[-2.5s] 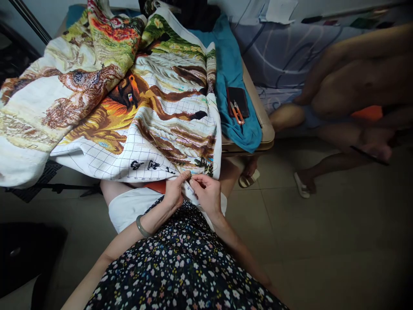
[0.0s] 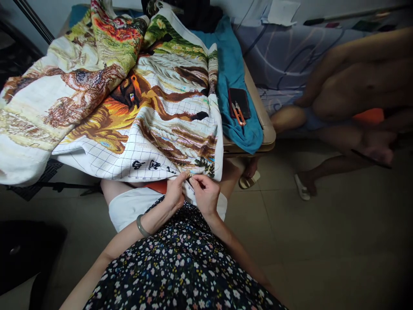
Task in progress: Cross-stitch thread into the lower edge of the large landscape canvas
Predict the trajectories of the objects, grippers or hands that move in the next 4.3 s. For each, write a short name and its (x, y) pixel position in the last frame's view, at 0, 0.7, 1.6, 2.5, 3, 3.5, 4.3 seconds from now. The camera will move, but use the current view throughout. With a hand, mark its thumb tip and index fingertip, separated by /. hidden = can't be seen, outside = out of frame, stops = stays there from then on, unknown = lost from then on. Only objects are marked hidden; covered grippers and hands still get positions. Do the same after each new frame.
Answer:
needle with cream thread: (190, 178) (262, 155) (193, 177) (191, 179) stops
right hand: (192, 178)/(191, 179) (310, 150)/(297, 163) (196, 180)/(190, 178) (193, 181)/(191, 180) stops

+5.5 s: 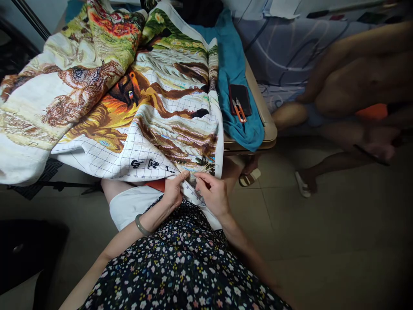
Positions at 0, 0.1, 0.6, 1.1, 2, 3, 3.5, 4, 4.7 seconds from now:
needle with cream thread: (194, 174) (194, 175) (193, 175) (191, 176) (189, 177) (189, 176) (210, 176) (212, 180) (192, 173)
right hand: (198, 179)/(192, 176) (198, 179)/(191, 175) (197, 177)/(190, 175) (192, 179)/(190, 179) (191, 178)/(189, 179) (192, 175)/(192, 177) (229, 153)/(228, 158) (228, 160)/(227, 166) (197, 176)/(189, 174)

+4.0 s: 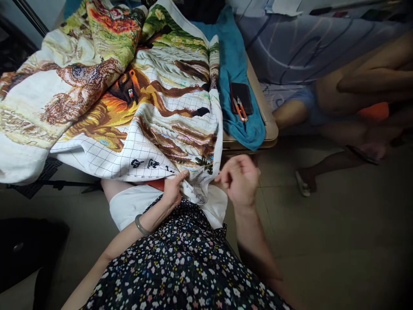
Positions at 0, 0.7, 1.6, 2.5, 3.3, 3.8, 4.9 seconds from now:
needle with cream thread: (213, 179) (193, 173) (189, 176) (192, 169) (191, 173) stops
left hand: (189, 170)/(180, 162) (190, 171)/(184, 169) (190, 166)/(182, 162) (189, 169)/(186, 169) (188, 170)/(182, 165) (189, 170)/(183, 170) (188, 169)/(184, 170)
right hand: (229, 159)/(228, 166) (197, 176)/(190, 174) (190, 177)/(189, 179) (196, 166)/(195, 168) (195, 178)/(189, 174) (195, 177)/(188, 174) (193, 177)/(190, 177)

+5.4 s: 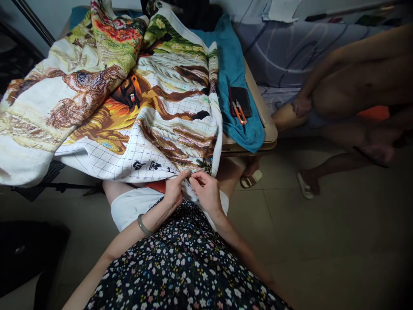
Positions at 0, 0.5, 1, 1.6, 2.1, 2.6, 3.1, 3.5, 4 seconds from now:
needle with cream thread: (190, 177) (188, 178) (188, 178) (189, 178) (189, 178) (189, 177) (190, 170) (236, 160) (222, 171)
right hand: (191, 178)/(190, 179) (190, 179)/(189, 180) (190, 179)/(188, 180) (191, 180)/(188, 178) (190, 179)/(188, 178) (191, 178)/(188, 179) (192, 172)/(189, 171) (271, 140)/(261, 147) (224, 167)/(221, 173)

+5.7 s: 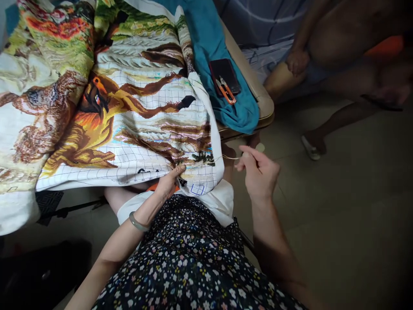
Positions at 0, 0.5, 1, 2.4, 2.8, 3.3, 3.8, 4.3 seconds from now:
large landscape cross-stitch canvas: (103, 105) (102, 104) (101, 104) (97, 106) stops
needle with cream thread: (236, 156) (191, 174) stops
right hand: (243, 152)/(237, 146) (193, 176)/(190, 176) stops

